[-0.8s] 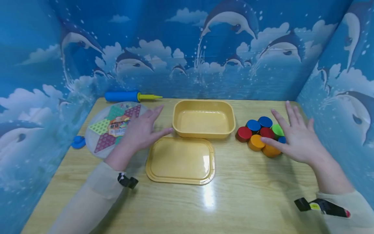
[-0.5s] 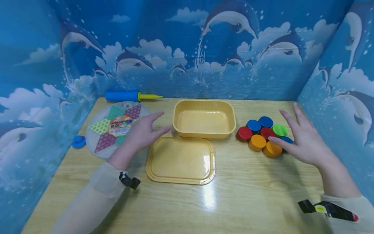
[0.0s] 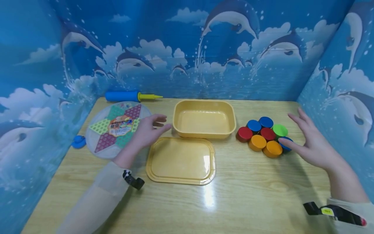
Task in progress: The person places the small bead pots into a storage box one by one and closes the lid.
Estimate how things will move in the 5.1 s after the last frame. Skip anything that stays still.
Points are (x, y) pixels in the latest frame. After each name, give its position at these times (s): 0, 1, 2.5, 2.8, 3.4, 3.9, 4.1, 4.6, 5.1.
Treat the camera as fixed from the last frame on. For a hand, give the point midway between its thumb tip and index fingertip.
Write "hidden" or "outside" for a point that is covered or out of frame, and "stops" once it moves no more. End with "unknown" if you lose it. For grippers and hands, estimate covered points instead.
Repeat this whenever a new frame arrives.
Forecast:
bead pot with blue lid: (285, 144) (285, 144) (294, 141) (294, 139) (280, 129) (267, 125) (262, 122) (243, 116) (226, 112)
right hand: (285, 126) (295, 133) (293, 140) (293, 138) (279, 128) (266, 124) (260, 122) (243, 115) (226, 111)

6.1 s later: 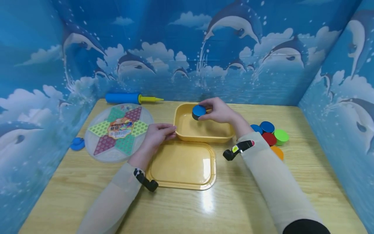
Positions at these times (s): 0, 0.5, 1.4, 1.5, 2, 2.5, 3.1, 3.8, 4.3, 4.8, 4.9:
bead pot with blue lid: (199, 112) (190, 116) (185, 117) stops
right hand: (198, 112) (188, 116) (183, 116) (184, 117) (190, 114) (200, 114) (221, 115) (262, 116) (281, 128) (280, 136) (280, 136)

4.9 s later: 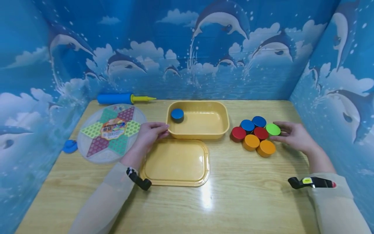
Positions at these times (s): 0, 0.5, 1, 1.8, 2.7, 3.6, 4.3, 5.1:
green bead pot: (272, 131) (275, 129) (269, 119) (237, 111) (207, 110) (190, 115) stops
right hand: (271, 130) (274, 128) (268, 119) (236, 110) (206, 109) (188, 115) (190, 113) (209, 111)

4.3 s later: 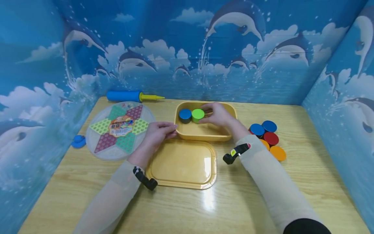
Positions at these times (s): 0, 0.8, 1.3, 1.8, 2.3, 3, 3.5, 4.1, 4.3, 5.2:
orange bead pot: (278, 154) (278, 154) (278, 154) (278, 154) (278, 154) (277, 154) (288, 152) (291, 135) (286, 131) (251, 118)
right hand: (199, 114) (219, 113) (239, 117) (264, 128) (278, 140) (274, 152) (286, 149) (289, 133) (284, 128) (248, 116)

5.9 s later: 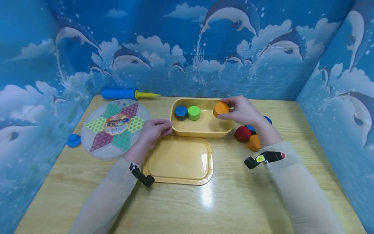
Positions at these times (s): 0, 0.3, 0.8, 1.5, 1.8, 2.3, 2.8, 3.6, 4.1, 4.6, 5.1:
orange bead pot: (221, 110) (214, 110) (208, 113) stops
right hand: (218, 109) (211, 109) (205, 110) (204, 110) (207, 109) (220, 109) (236, 116) (257, 130) (269, 126) (268, 118) (263, 117)

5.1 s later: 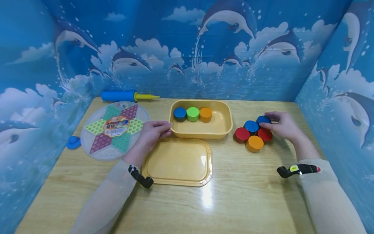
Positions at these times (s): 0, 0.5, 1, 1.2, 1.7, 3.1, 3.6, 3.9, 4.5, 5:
bead pot with dark blue lid: (264, 122) (265, 121) (264, 117) (261, 114) (244, 110) (219, 116) stops
right hand: (262, 118) (263, 119) (263, 114) (260, 111) (243, 108) (215, 116) (214, 115) (215, 113) (223, 113) (244, 122)

